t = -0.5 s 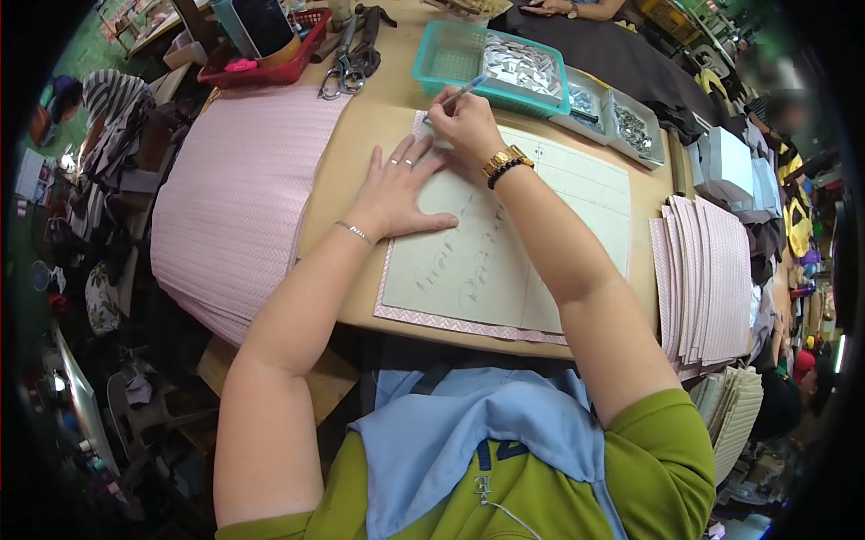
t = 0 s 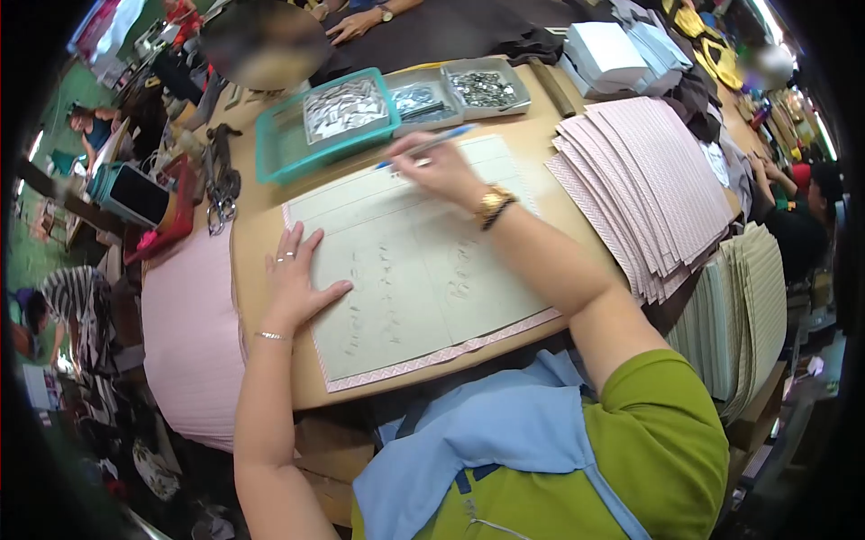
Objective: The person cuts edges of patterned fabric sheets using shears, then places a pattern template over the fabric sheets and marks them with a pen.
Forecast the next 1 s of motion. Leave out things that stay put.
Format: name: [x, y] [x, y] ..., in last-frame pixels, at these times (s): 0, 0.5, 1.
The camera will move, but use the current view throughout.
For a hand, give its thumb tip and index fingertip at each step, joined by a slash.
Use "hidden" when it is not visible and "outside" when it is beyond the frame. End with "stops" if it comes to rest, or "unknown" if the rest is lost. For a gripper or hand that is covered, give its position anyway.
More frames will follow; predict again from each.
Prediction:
blue pen: [426, 146] [539, 119] [535, 120]
left hand: [348, 288]/[317, 235] [504, 201]/[494, 158] [508, 201]/[495, 160]
right hand: [393, 162]/[391, 157] [516, 124]/[516, 128] [512, 129]/[514, 132]

